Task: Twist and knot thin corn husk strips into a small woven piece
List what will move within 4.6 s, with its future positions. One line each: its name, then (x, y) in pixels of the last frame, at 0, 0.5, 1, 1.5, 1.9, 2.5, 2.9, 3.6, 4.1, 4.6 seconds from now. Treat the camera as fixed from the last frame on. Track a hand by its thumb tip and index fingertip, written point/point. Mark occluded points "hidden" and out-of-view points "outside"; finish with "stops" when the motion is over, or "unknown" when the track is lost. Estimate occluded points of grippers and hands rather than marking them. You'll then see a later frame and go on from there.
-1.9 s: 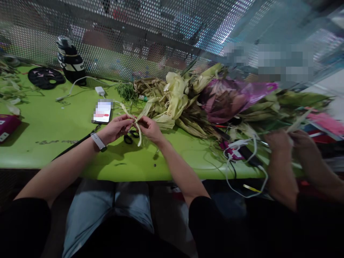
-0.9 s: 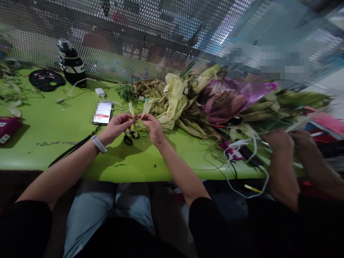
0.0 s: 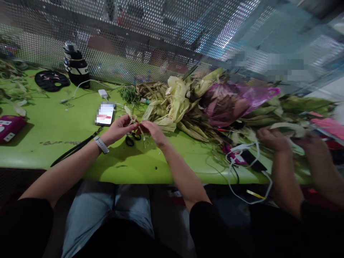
left hand: (139, 126)/(137, 123) (138, 124)/(134, 123) (139, 129)/(138, 128) (141, 133)/(137, 136) (142, 135)/(140, 138) (141, 127)/(140, 133) (141, 127)/(138, 132) (137, 121)/(133, 127) (132, 116)/(132, 122) (135, 119)/(134, 120)
right hand: (141, 121)/(139, 128) (139, 127)/(140, 130) (142, 121)/(138, 123) (142, 120)/(144, 121) (136, 124)/(137, 127) (142, 119)/(142, 129) (141, 123)/(146, 129) (138, 125)/(142, 133) (140, 122)/(140, 130) (129, 129)/(130, 129)

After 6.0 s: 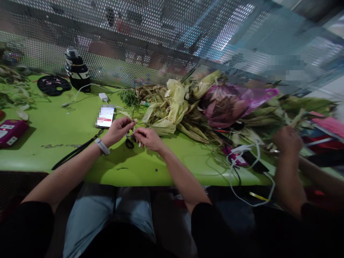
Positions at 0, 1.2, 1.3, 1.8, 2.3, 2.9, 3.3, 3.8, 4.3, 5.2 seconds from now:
left hand: (136, 125)/(133, 128) (137, 124)/(135, 130) (138, 126)/(134, 132) (137, 124)/(136, 127) (134, 122)/(134, 121) (134, 122)/(131, 123) (137, 125)/(135, 127) (134, 123)/(135, 128) (138, 130)/(138, 132) (138, 129)/(135, 127)
right hand: (133, 135)/(135, 139) (139, 127)/(140, 131) (139, 127)/(141, 130) (149, 118)/(150, 118) (130, 132)/(132, 134) (127, 135)/(133, 141) (144, 124)/(143, 125) (141, 125)/(140, 127) (141, 122)/(139, 128) (133, 135)/(135, 140)

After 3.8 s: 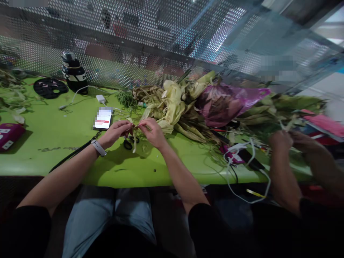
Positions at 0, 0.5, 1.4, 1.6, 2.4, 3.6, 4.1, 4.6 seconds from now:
left hand: (132, 124)/(133, 129) (136, 131)/(136, 133) (135, 131)/(133, 128) (135, 130)/(132, 129) (131, 126)/(132, 126) (135, 128)/(129, 134) (131, 123)/(128, 129) (134, 130)/(133, 132)
right hand: (138, 126)/(138, 128) (139, 123)/(137, 129) (130, 136)/(133, 141) (129, 137)/(132, 144) (132, 132)/(135, 141) (140, 125)/(139, 123) (136, 130)/(137, 131) (136, 128)/(137, 131)

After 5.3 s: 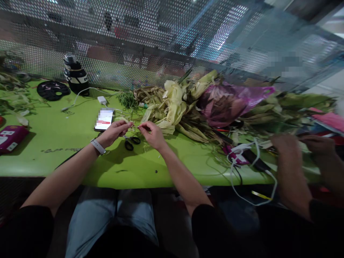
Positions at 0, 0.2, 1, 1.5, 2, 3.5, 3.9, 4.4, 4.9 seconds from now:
left hand: (132, 125)/(131, 128) (131, 124)/(130, 127) (129, 122)/(126, 122) (132, 129)/(135, 125) (136, 129)/(133, 129) (135, 133)/(138, 133) (136, 132)/(136, 128) (135, 129)/(134, 127) (131, 124)/(130, 122)
right hand: (138, 128)/(139, 129) (135, 132)/(135, 132) (132, 132)/(132, 134) (137, 126)/(139, 128) (136, 127)/(139, 129) (138, 128)/(139, 132) (138, 127)/(140, 132) (139, 124)/(138, 129) (138, 127)/(139, 128)

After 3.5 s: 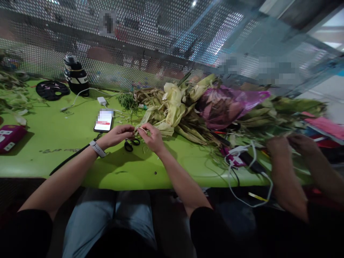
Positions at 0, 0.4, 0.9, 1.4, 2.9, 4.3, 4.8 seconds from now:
left hand: (135, 134)/(138, 135) (136, 133)/(136, 129) (135, 130)/(134, 128) (131, 125)/(130, 123) (134, 134)/(136, 127) (134, 131)/(136, 124) (133, 127)/(135, 125)

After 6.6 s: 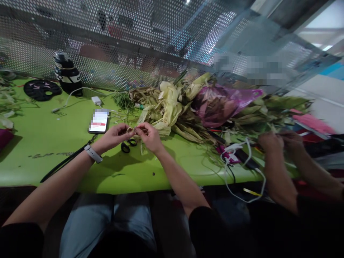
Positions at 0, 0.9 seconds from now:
left hand: (133, 133)/(132, 135) (130, 130)/(126, 131)

